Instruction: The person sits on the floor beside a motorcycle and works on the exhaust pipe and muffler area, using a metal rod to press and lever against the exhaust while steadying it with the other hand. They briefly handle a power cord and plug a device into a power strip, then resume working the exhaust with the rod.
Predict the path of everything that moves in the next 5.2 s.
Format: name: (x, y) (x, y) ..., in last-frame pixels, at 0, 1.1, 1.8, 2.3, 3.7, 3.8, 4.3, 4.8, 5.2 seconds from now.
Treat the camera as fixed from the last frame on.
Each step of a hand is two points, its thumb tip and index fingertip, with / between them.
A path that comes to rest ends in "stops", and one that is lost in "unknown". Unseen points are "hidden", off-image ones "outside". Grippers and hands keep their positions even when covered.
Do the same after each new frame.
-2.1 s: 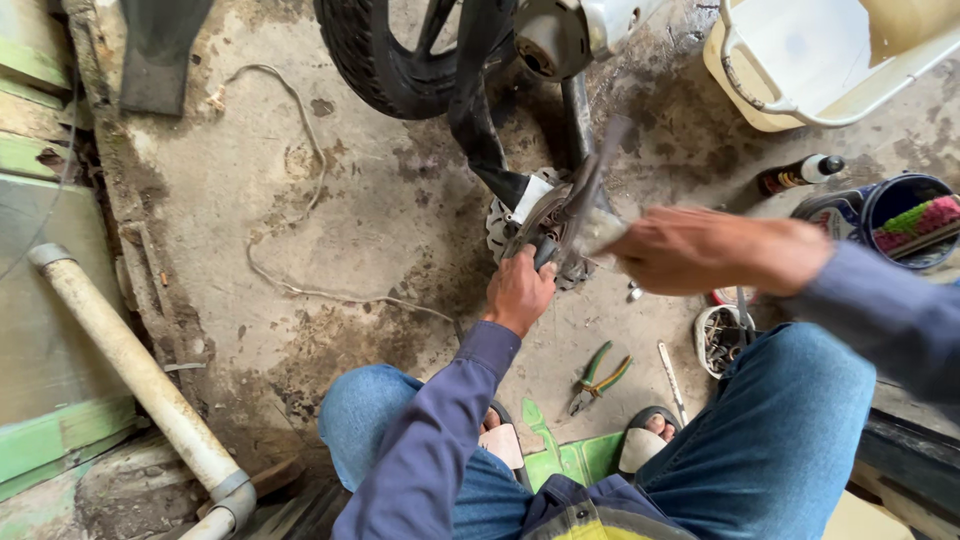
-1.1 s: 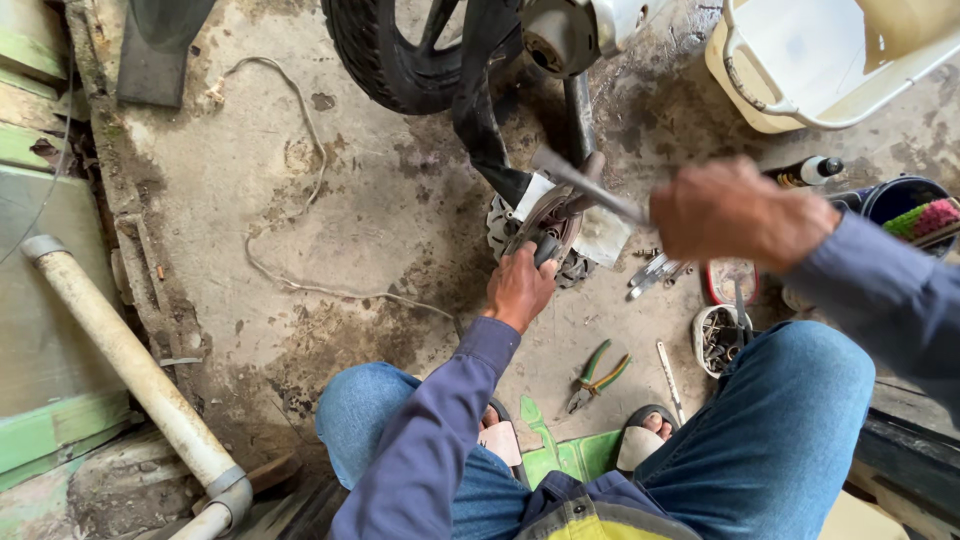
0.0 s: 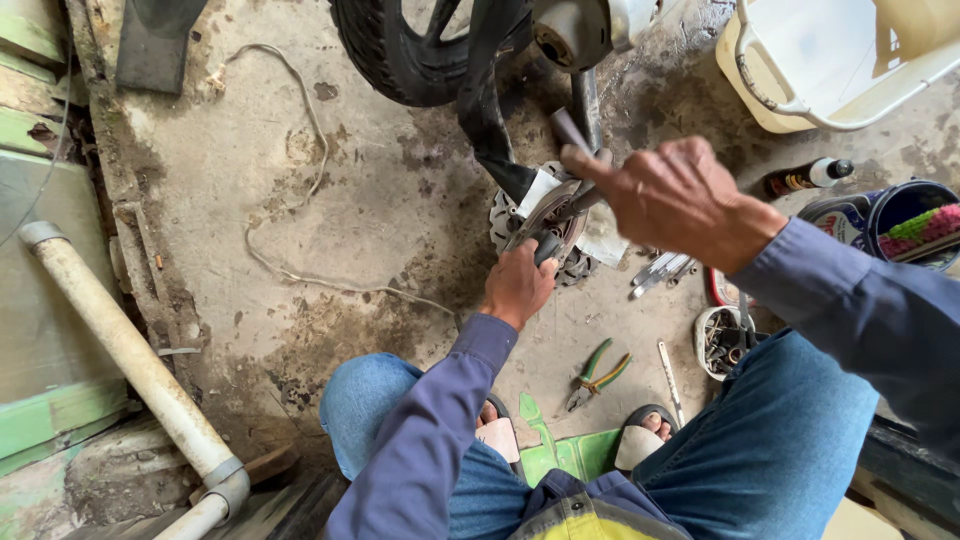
metal T-handle rod of screw press: (588, 158) (588, 163) (586, 187) (596, 183) (601, 174) (603, 178) (597, 179) (585, 171) (617, 164)
left hand: (553, 263)/(537, 250) (553, 264)/(537, 254) (552, 264)/(537, 250) (553, 264)/(537, 249) (553, 261)/(537, 252) (555, 262)/(539, 252) (555, 262)/(537, 253) (532, 251)/(509, 201) (297, 344)/(303, 352)
right hand: (618, 177)/(578, 154) (595, 193)/(631, 199) (598, 202)/(614, 190) (598, 182)/(632, 181) (620, 205)/(572, 155) (633, 221)/(572, 174) (586, 211)/(628, 187) (589, 186)/(635, 203) (612, 181)/(644, 200)

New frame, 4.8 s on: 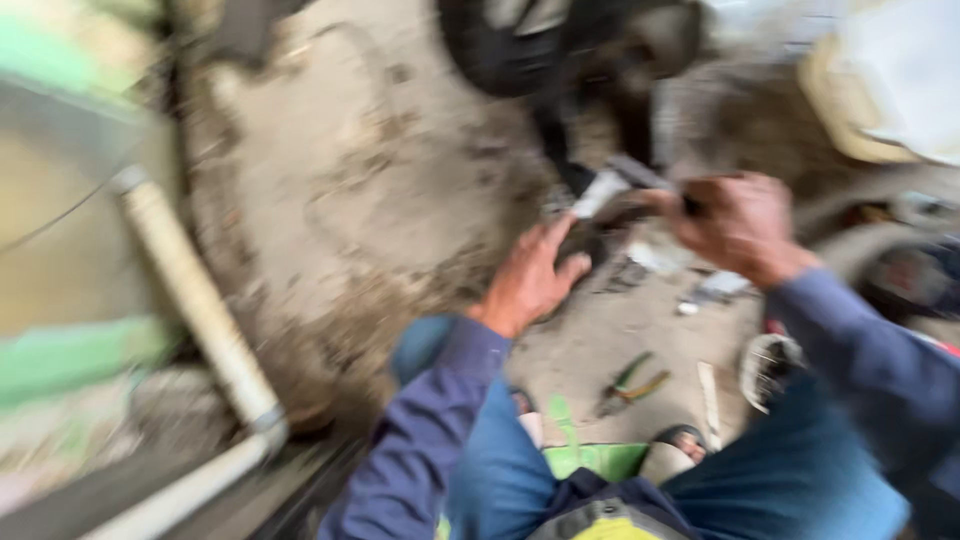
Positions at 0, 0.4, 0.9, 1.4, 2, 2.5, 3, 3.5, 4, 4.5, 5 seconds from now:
metal T-handle rod of screw press: (654, 183) (697, 177) (716, 180) (708, 195) (724, 197) (687, 205) stops
beige power cord with plug: (338, 180) (338, 180) (338, 180) (377, 206) (372, 212) (415, 269) (459, 296) (409, 303) (432, 314) stops
left hand: (588, 257)/(572, 205) (344, 316)/(349, 323) (378, 295)/(362, 299) (384, 194)/(380, 187) (341, 166)/(322, 178) (385, 257)/(388, 255) (467, 369)/(468, 344) (451, 396)/(399, 381) (448, 386)/(401, 376) (446, 385)/(409, 369) (419, 383)/(409, 376)
right hand: (654, 199)/(700, 221) (677, 195)/(707, 219) (693, 199)/(720, 227) (681, 210)/(721, 230) (701, 213)/(728, 224) (654, 211)/(674, 208) (377, 266)/(400, 278) (341, 281)/(333, 275) (431, 367)/(431, 367) (431, 385)/(432, 375) (437, 384)/(435, 380)

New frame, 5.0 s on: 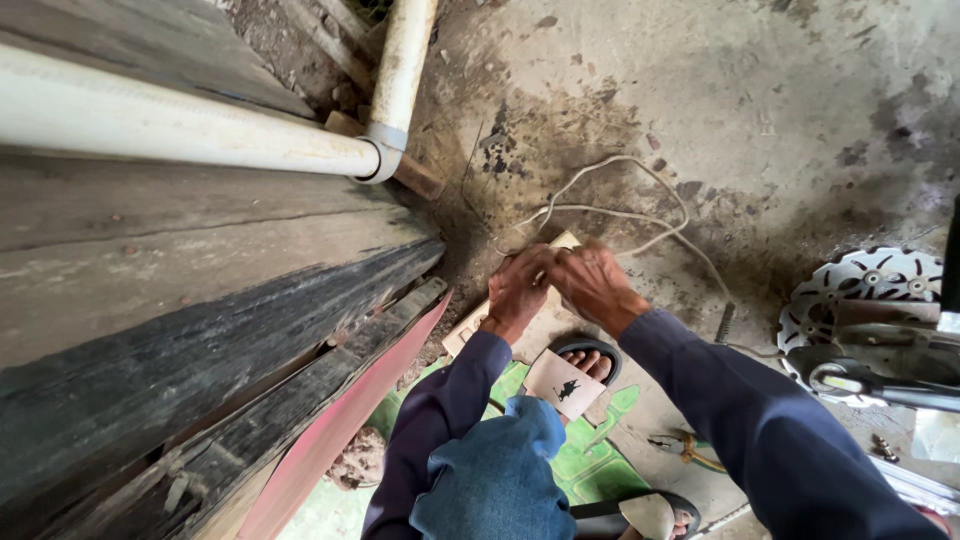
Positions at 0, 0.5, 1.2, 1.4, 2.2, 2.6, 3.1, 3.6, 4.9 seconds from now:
beige power cord with plug: (607, 210) (605, 211) (610, 214) (610, 215) (616, 215) (614, 214) (598, 211) (623, 209) (679, 216)
cream power strip: (507, 297) (515, 300) (521, 305) (521, 305) (522, 304) (523, 304) (512, 299) (543, 269) (543, 269)
left hand: (553, 265)/(553, 250) (563, 283)/(544, 246) (570, 290)/(557, 275) (571, 292)/(557, 275) (572, 289)/(555, 269) (570, 291)/(555, 268) (563, 284)/(552, 263) (567, 256)/(564, 234) outside
right hand: (561, 280)/(562, 275) (577, 284)/(573, 270) (583, 297)/(583, 285) (581, 292)/(582, 282) (580, 293)/(587, 293) (584, 293)/(581, 276) (538, 277)/(534, 280) outside outside

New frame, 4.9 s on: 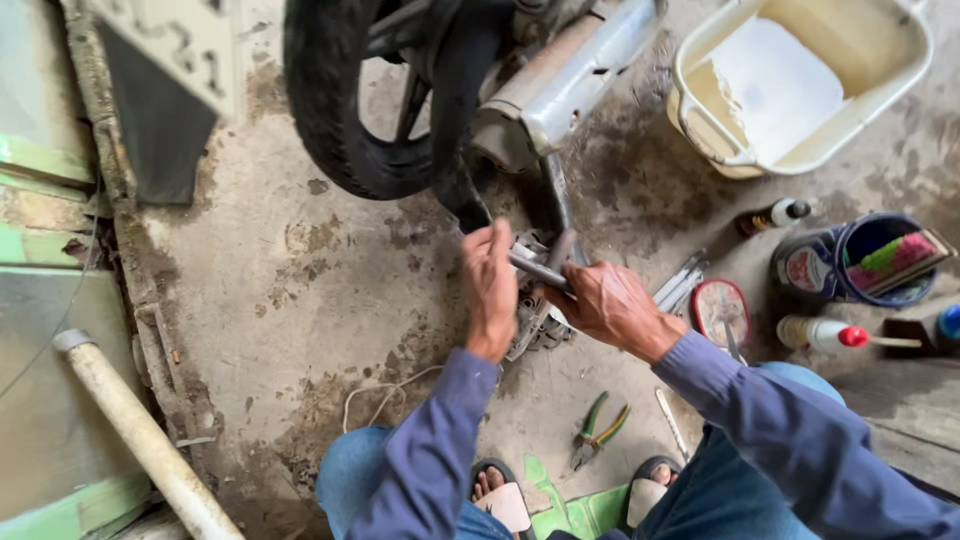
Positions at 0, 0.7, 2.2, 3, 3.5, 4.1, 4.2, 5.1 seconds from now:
metal T-handle rod of screw press: (540, 272) (543, 288) (540, 308) (584, 265) (533, 299) stops
left hand: (491, 231)/(498, 238) (455, 263)/(480, 284) (516, 244)/(519, 269) (573, 236)/(563, 256) (513, 258)/(508, 292) (583, 247)/(559, 266) (592, 246)/(565, 263) (584, 250)/(552, 267)
right hand: (542, 289)/(578, 293) (542, 323)/(553, 311) (521, 340)/(528, 324) (561, 323)/(578, 310) (530, 334)/(563, 339) (518, 326)/(526, 346) (513, 329)/(521, 349) (522, 313)/(534, 332)

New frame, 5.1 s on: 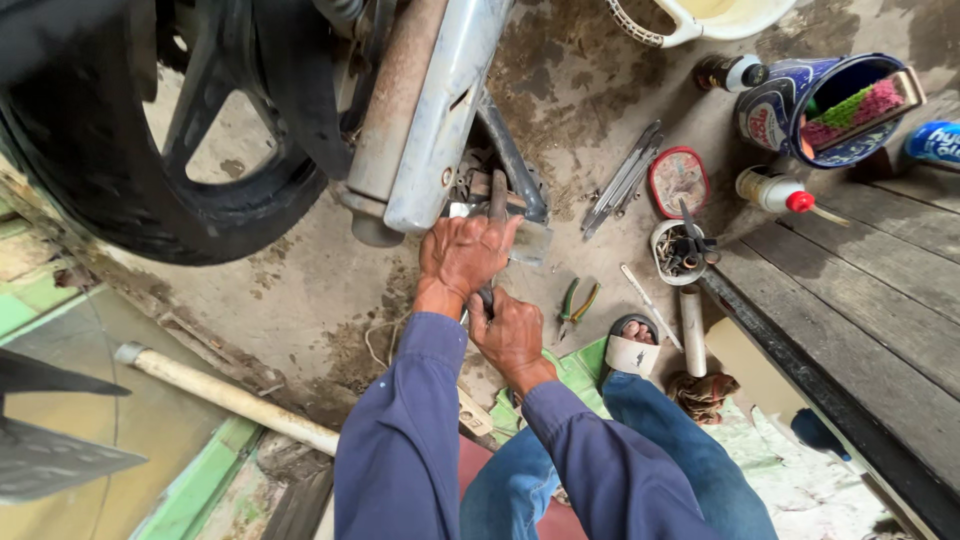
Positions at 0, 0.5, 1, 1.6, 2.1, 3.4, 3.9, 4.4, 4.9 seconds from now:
metal T-handle rod of screw press: (485, 285) (489, 280) (490, 251) (476, 228) (478, 231) (472, 236) stops
left hand: (515, 221)/(489, 241) (520, 206)/(497, 223) (526, 183)/(503, 191) (481, 250)/(459, 211) (495, 236)/(464, 203) (453, 203)/(433, 208) (455, 209)/(438, 211) stops
right hand: (474, 296)/(489, 305) (477, 284)/(494, 296) (482, 262)/(501, 276) (475, 234)/(504, 236) (559, 247)/(552, 256) (538, 250)/(549, 242) (535, 259)/(549, 254) (538, 256)/(554, 251) (541, 255)/(557, 250)

